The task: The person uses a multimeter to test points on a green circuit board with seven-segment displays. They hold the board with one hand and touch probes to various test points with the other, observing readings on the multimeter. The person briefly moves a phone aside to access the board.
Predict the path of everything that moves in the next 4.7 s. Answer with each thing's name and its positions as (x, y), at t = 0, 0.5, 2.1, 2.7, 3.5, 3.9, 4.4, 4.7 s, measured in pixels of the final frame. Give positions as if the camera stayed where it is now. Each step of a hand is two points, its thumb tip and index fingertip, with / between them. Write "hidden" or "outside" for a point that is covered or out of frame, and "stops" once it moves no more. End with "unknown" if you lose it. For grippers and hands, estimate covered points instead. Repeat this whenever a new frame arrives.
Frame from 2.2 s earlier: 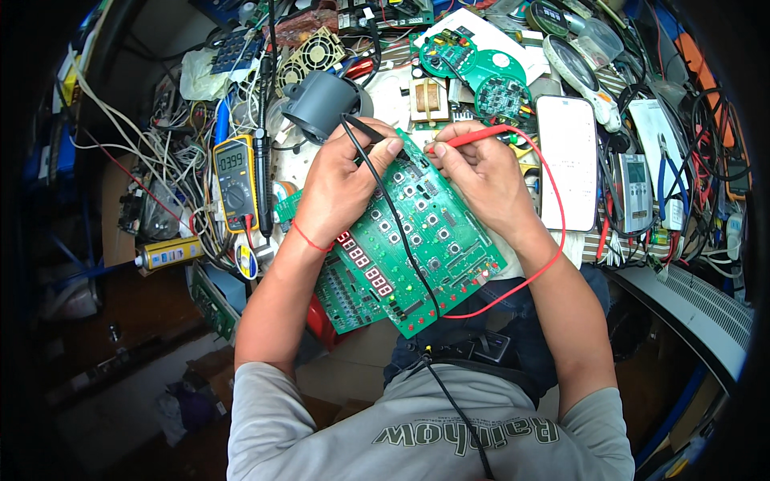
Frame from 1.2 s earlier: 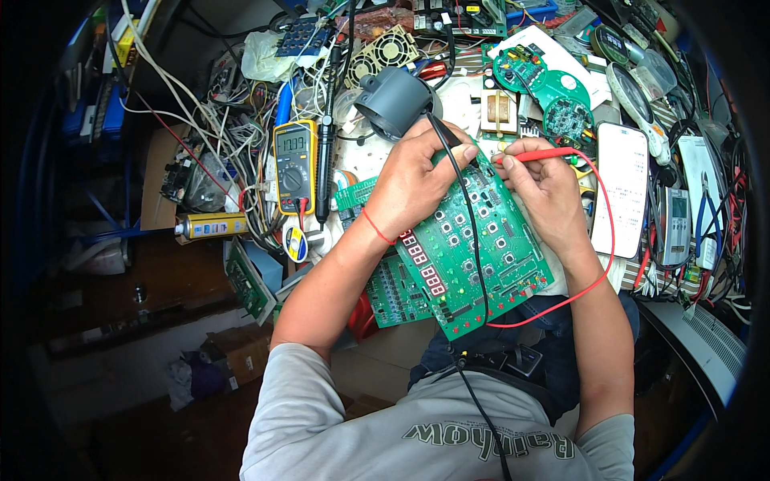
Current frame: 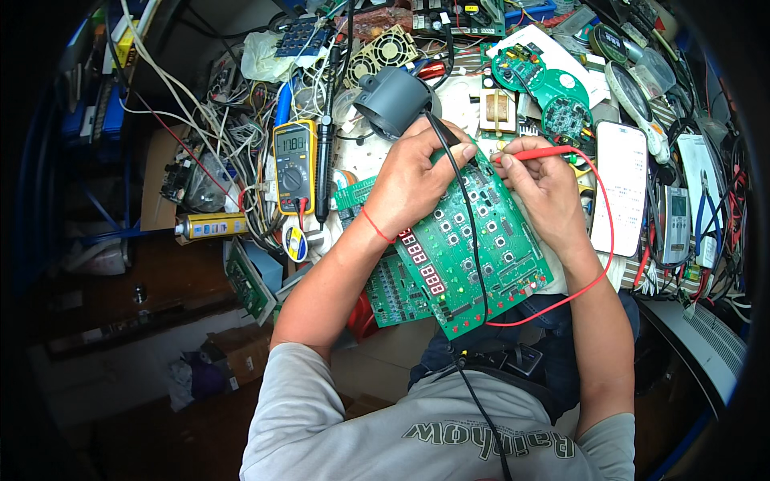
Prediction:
green circuit board with seven-segment displays: (470, 243) (472, 239) (469, 206) stops
red multimeter probe: (535, 154) (538, 157) (576, 395) (568, 382) (577, 375) (576, 373) stops
black multimeter probe: (446, 133) (434, 132) hidden hidden (577, 370) (576, 368) stops
left hand: (472, 150)/(467, 151) (460, 144)/(462, 143) (457, 118)/(434, 118) (460, 125)/(449, 129) (459, 116)/(448, 124) (464, 123)/(446, 127) (465, 123)/(449, 126) (466, 128)/(453, 130)
right hand: (506, 159)/(505, 150) (514, 153)/(507, 150) (566, 391)/(575, 386) (557, 378)/(565, 374) (572, 373)/(577, 369) (571, 370)/(577, 366) stops

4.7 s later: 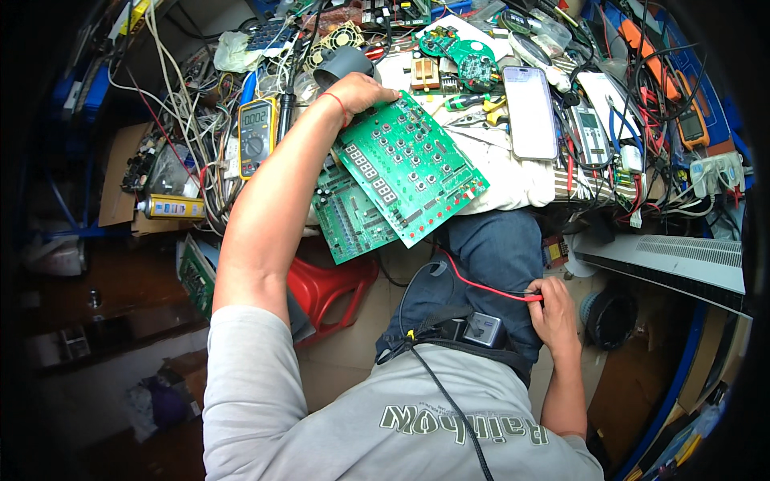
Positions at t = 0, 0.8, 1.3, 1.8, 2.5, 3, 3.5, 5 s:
red multimeter probe: (538, 297) (538, 296) (539, 295) (539, 294) (540, 293) (540, 293) (540, 294) (562, 276)
black multimeter probe: (538, 292) (537, 291) (538, 290) (538, 289) (539, 288) (539, 289) (539, 288) (563, 264)
right hand: (532, 297)/(536, 291) (532, 294)/(537, 289) (533, 293)/(538, 287) (533, 292)/(538, 287) (534, 291)/(539, 286) (534, 290)/(539, 285) (534, 290)/(539, 285) (537, 263)/(537, 242)

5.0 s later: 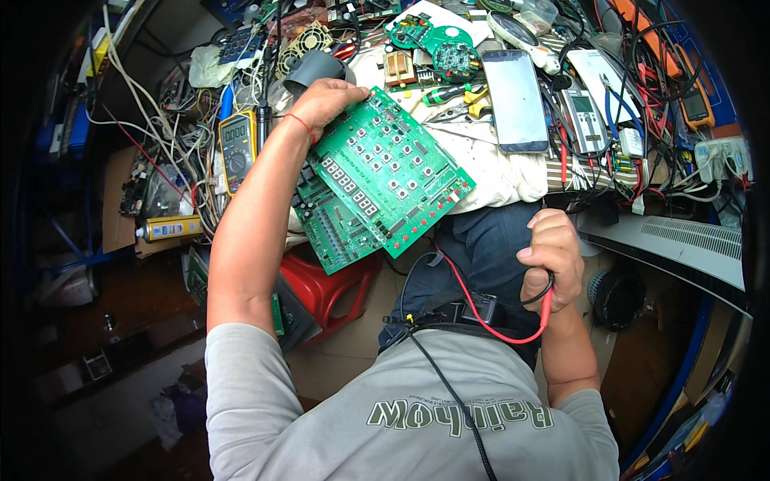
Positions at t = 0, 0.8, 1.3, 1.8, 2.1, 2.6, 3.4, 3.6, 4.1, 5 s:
red multimeter probe: (549, 289) (545, 288) (542, 288) (568, 279) (558, 272) (549, 273) stops
left hand: (370, 92)/(366, 99) (370, 93)/(366, 98) (372, 93)/(368, 101) (229, 126)/(232, 119) (213, 148)/(214, 138) (231, 146)/(225, 135) (229, 149)/(225, 136) (228, 147)/(225, 136) stops
right hand: (521, 277)/(523, 251) (516, 276)/(518, 250) (512, 275)/(516, 251) (558, 261)/(557, 256) (549, 257)/(551, 253) (539, 256)/(545, 254) stops

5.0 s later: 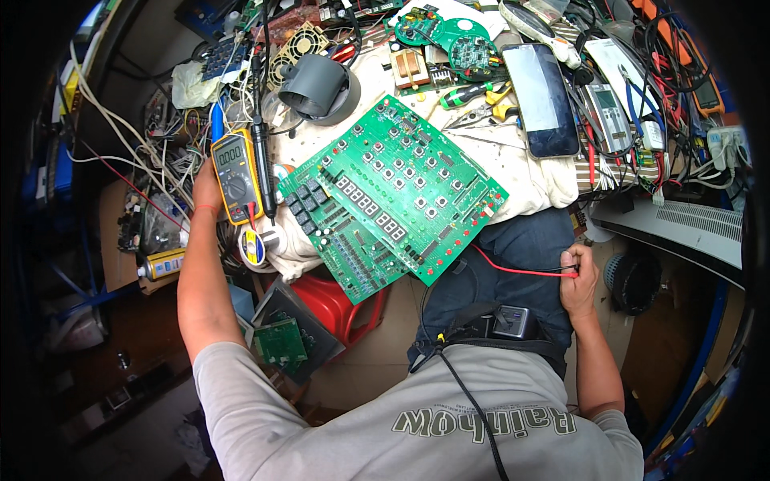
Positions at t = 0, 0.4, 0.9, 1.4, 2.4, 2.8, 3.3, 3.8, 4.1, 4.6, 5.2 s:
left hand: (219, 165)/(218, 155) (216, 162)/(217, 157) (219, 168)/(217, 156) (205, 149)/(204, 139) (376, 100)/(371, 106) stops

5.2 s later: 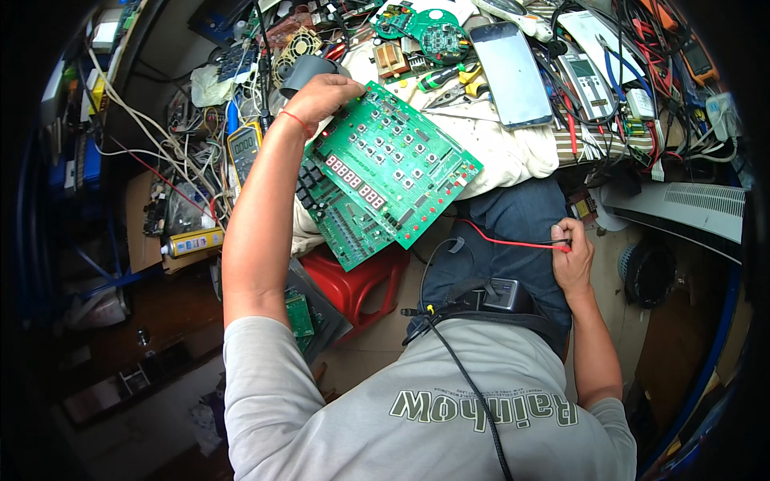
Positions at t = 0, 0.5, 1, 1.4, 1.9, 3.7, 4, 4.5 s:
red multimeter probe: (565, 247) (565, 247) (565, 247) (566, 246) (566, 247) (565, 247) (565, 248) (567, 268)
left hand: (365, 88)/(362, 95) (365, 88)/(363, 94) (368, 87)/(365, 94) (368, 88)/(365, 94) (363, 87)/(363, 94) (366, 87)/(365, 94) (362, 81)/(368, 89) (237, 145)/(246, 128)
right hand: (554, 227)/(561, 228) (554, 227)/(561, 228) (554, 226)/(561, 229) (554, 227)/(561, 228) (554, 227)/(561, 228) (554, 226)/(561, 229) (554, 228)/(561, 228) (567, 267)/(580, 229)

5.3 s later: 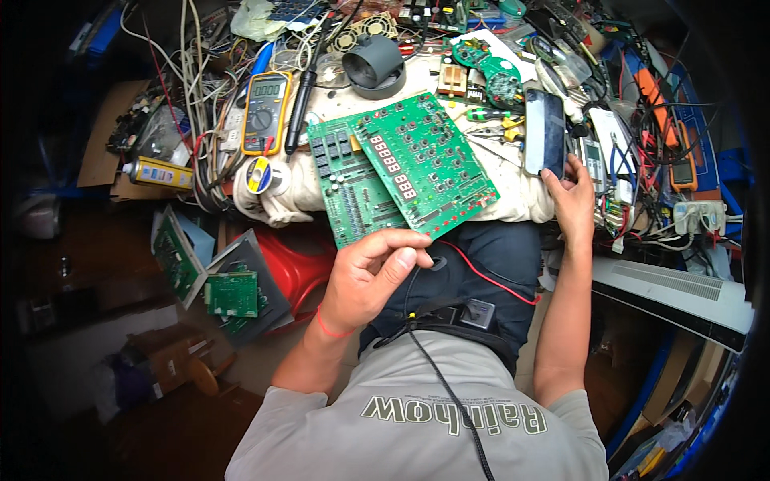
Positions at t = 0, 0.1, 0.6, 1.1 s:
smartphone: (545, 133) (543, 135) (562, 155) (575, 223)
left hand: (410, 256)/(425, 241) (431, 263)/(446, 249) (510, 254)/(514, 223) (527, 284)/(542, 255)
right hand: (544, 172)/(570, 155) (550, 169)/(566, 159) (579, 211)/(569, 186) (624, 266)/(555, 218)

